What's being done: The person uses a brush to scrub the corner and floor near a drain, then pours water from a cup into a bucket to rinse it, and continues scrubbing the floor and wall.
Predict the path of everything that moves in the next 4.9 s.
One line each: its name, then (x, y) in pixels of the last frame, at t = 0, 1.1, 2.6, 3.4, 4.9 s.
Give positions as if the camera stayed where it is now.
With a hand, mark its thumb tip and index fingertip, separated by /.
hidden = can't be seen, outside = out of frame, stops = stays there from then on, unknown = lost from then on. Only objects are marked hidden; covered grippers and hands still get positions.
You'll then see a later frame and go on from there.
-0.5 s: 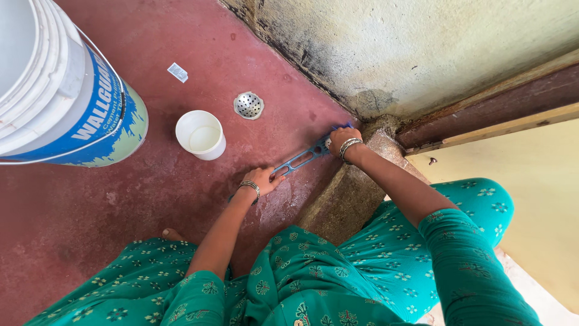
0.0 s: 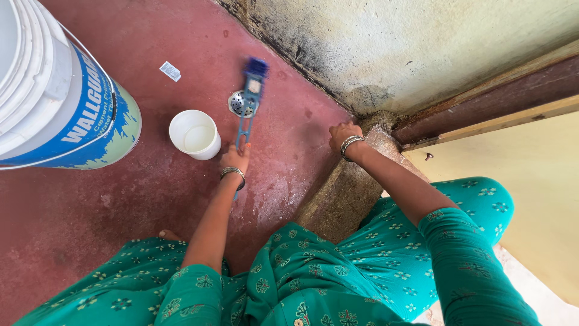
blue long-handled scrub brush: (246, 120) (281, 134) (235, 113) (254, 123) (284, 146)
left hand: (250, 144)/(238, 149) (275, 161)/(262, 165) (242, 139)/(233, 150) (254, 149)/(244, 157) (270, 167)/(256, 168)
right hand: (333, 139)/(335, 132) (389, 68)/(395, 32) (395, 71)/(393, 31) (392, 71)/(397, 34) (392, 70)/(398, 31)

